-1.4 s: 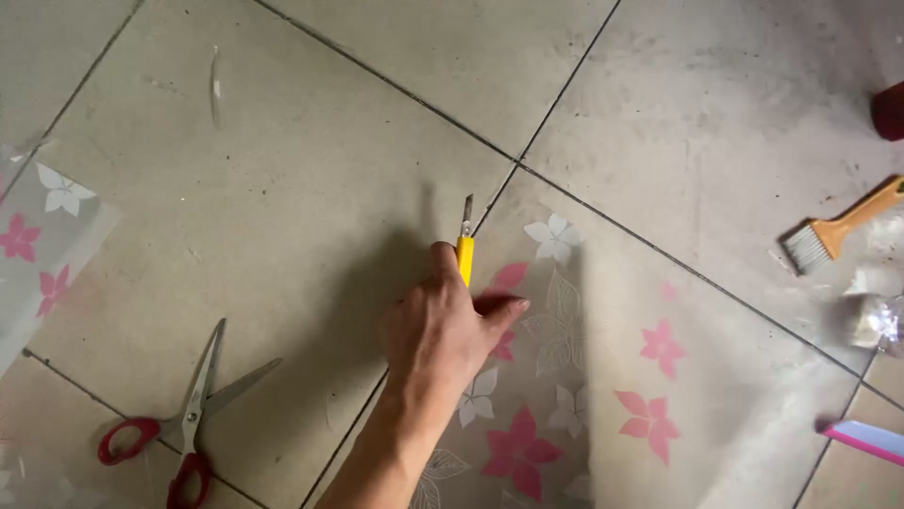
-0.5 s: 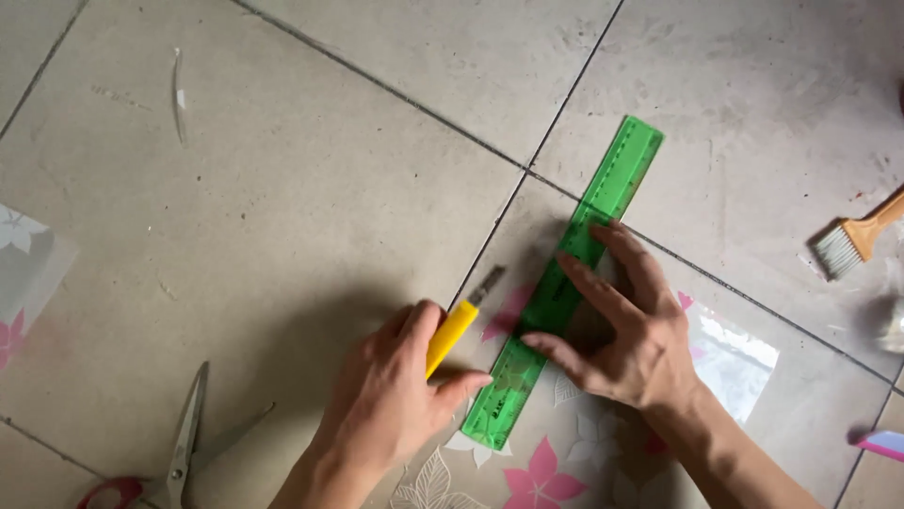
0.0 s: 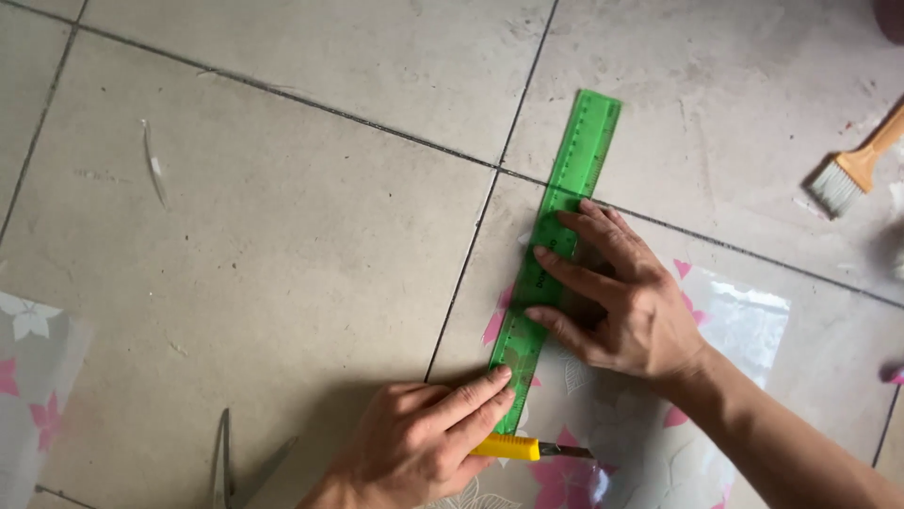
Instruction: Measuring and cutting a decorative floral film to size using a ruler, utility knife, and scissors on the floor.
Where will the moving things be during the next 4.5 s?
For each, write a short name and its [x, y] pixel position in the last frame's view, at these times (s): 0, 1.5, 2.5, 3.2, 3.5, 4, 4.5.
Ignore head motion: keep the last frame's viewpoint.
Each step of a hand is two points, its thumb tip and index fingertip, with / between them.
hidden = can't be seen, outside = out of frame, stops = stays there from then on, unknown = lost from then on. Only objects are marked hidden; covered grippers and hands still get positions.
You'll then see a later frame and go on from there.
yellow utility knife: [501, 447] [470, 433] [496, 436] stops
left hand: [486, 437]/[510, 393] [494, 464]/[487, 397] [500, 417]/[486, 390] [504, 419]/[486, 390] [504, 419]/[486, 390] [497, 409]/[489, 388] [506, 425]/[488, 386]
right hand: [532, 317]/[542, 258] [521, 325]/[544, 243] [522, 324]/[542, 242] [520, 322]/[539, 241] [521, 323]/[539, 242] [513, 352]/[542, 242] [510, 344]/[538, 245]

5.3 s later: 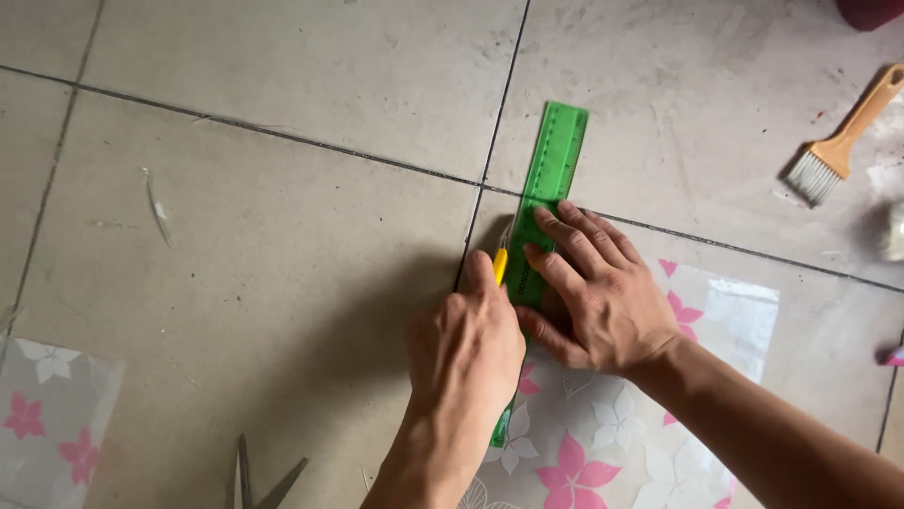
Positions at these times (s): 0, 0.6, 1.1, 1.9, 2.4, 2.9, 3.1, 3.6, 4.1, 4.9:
yellow utility knife: [499, 271] [499, 274] [511, 269] [502, 311] [485, 359] [491, 368] [487, 375] [481, 391] [470, 412] [440, 491]
left hand: [490, 288]/[484, 285] [501, 294]/[487, 281] [506, 294]/[497, 287] [501, 331]/[491, 322] [478, 381]/[473, 374] [489, 390]/[475, 384] [483, 395]/[472, 396] [466, 416]/[461, 410] [468, 430]/[454, 435] outside/[422, 507]
right hand: [518, 312]/[525, 248] [523, 291]/[525, 253] [522, 291]/[527, 255] [521, 294]/[530, 255] [510, 342]/[535, 256] [508, 384]/[533, 244] [502, 378]/[532, 246] stops

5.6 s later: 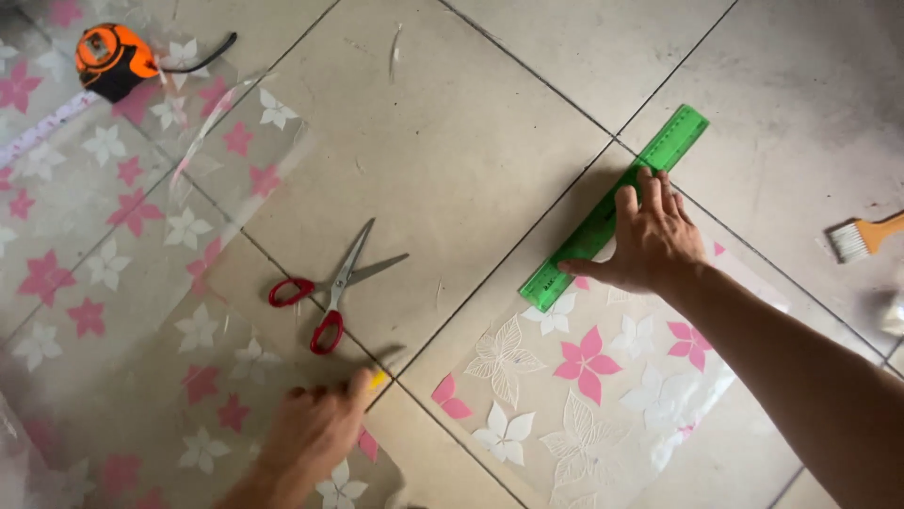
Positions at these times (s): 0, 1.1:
yellow utility knife: [373, 382] [314, 351]
green plastic ruler: [613, 209] [635, 209]
small floral film sheet: [621, 339] [657, 351]
left hand: [351, 391]/[352, 391] [597, 258]/[589, 252]
right hand: [561, 273]/[621, 195] [623, 226]/[645, 210]

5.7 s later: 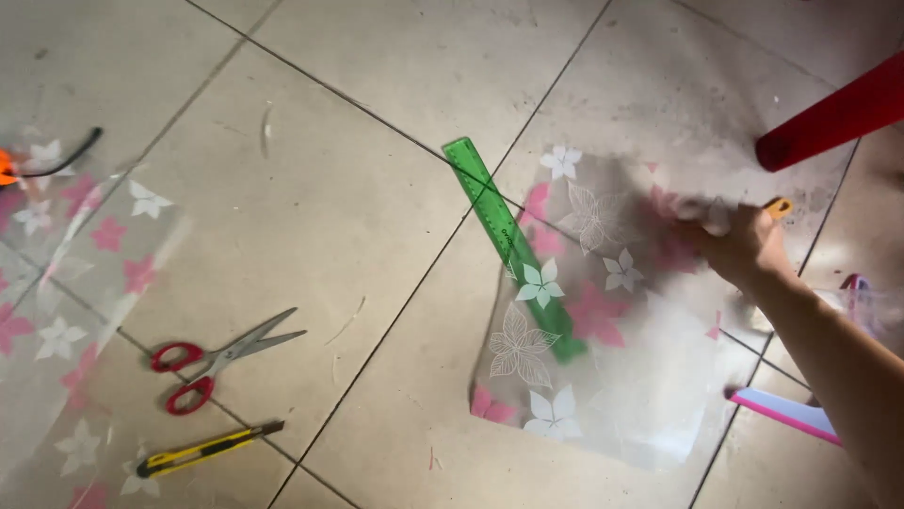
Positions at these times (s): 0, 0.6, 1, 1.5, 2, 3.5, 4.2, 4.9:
green plastic ruler: [514, 249] [480, 280] [325, 250] [514, 315] [506, 313] stops
small floral film sheet: [600, 297] [596, 311] [584, 322] [594, 313] stops
left hand: [519, 480]/[519, 471] [429, 266]/[427, 229] [327, 322]/[313, 305] [518, 394]/[483, 351] [491, 415]/[488, 372] [489, 378]/[492, 371] [460, 423]/[477, 423] [444, 447]/[460, 445]
right hand: [679, 222]/[703, 210] [553, 343]/[570, 252] [527, 365]/[554, 269] [497, 341]/[520, 250] [505, 333]/[520, 252] [504, 328]/[517, 250] [501, 328]/[515, 250] [497, 323]/[510, 248]

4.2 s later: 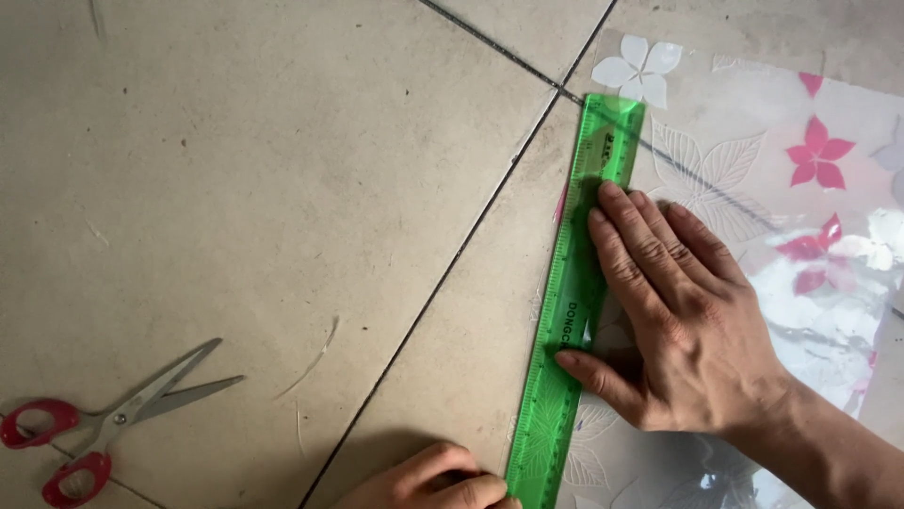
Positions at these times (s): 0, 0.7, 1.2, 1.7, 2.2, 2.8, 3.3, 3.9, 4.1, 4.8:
yellow utility knife: outside outside outside outside outside outside outside outside [396, 370] [567, 230]
green plastic ruler: [571, 308] [565, 302] [563, 301] [566, 317] [563, 323] [562, 328] [568, 324] [555, 328] [555, 318] [563, 310]
left hand: [491, 506]/[519, 505] [464, 506]/[486, 493] outside outside/[506, 493] outside/[523, 485] [488, 508]/[524, 487] outside outside [403, 400]/[386, 384] [573, 258]/[540, 236]
right hand: [563, 364]/[593, 218] [556, 356]/[582, 212] [558, 360]/[581, 212] [563, 371]/[584, 222] [563, 369]/[583, 221] [556, 393]/[587, 225] [551, 384]/[594, 207] [547, 368]/[581, 200] [533, 357]/[582, 205] [568, 367]/[576, 208]

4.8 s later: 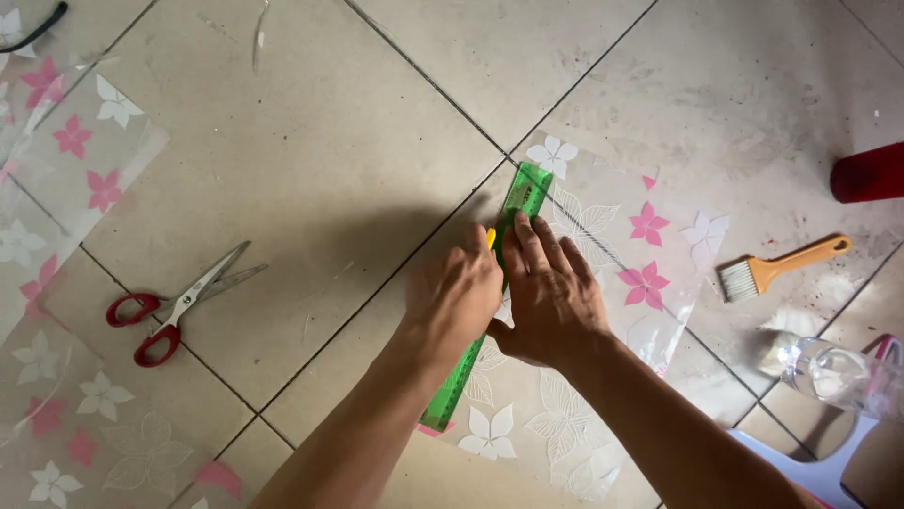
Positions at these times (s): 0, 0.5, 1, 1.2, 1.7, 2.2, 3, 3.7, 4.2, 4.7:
yellow utility knife: [490, 240] [495, 229] [495, 234] [492, 242] [483, 257] [484, 246] [489, 250] [477, 279] [466, 308] [454, 324]
left hand: [488, 255]/[478, 243] [497, 256]/[487, 244] [495, 255]/[489, 252] [489, 260]/[483, 257] [476, 274]/[470, 273] [486, 263]/[478, 258] [480, 271]/[476, 270] [472, 300]/[464, 297] [456, 334]/[457, 329] [448, 352]/[446, 349]

